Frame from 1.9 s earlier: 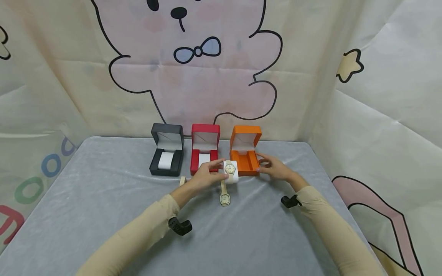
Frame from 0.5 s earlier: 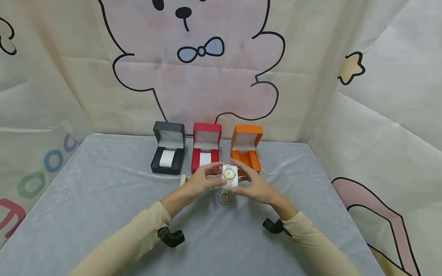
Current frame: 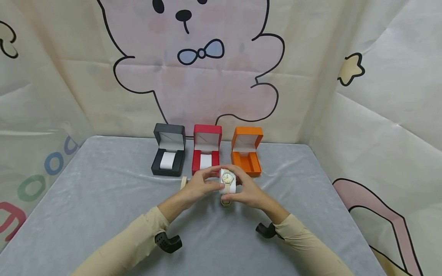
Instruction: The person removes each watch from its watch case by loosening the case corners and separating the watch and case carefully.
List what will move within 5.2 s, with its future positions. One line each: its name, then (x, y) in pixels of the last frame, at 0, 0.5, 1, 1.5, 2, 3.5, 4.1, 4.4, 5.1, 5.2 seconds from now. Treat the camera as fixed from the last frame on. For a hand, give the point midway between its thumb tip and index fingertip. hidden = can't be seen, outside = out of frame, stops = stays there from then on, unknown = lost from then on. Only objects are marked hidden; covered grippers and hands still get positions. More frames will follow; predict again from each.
white watch cushion: (228, 181) (226, 181) (223, 181) (220, 183) stops
left hand: (227, 177) (224, 177) (222, 178) (219, 180) stops

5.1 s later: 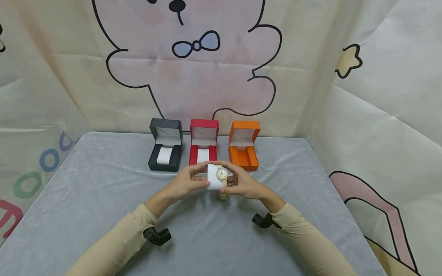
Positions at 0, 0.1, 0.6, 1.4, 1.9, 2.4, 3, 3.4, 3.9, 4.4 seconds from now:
right hand: (219, 178) (219, 178) (218, 175) (220, 170) (220, 169) (221, 169) (225, 167) (225, 169) (227, 169) (228, 171)

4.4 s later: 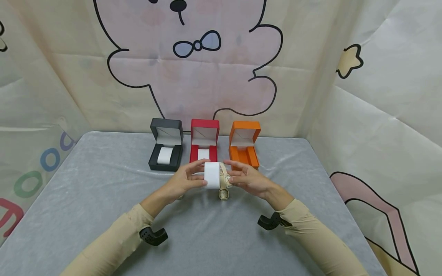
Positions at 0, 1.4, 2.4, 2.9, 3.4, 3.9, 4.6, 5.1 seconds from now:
white watch cushion: (212, 175) (216, 167) (227, 162) (232, 160) (236, 158) (239, 157) (242, 155) (244, 155)
cream round-faced wristwatch: (226, 176) (243, 176) (257, 180) (263, 181) (268, 182) (274, 184) stops
left hand: (212, 173) (214, 162) (227, 158) (231, 156) (236, 154) (238, 152) (241, 151) (243, 151)
right hand: (228, 171) (244, 172) (259, 175) (266, 177) (272, 179) (278, 180) (280, 183) (278, 185)

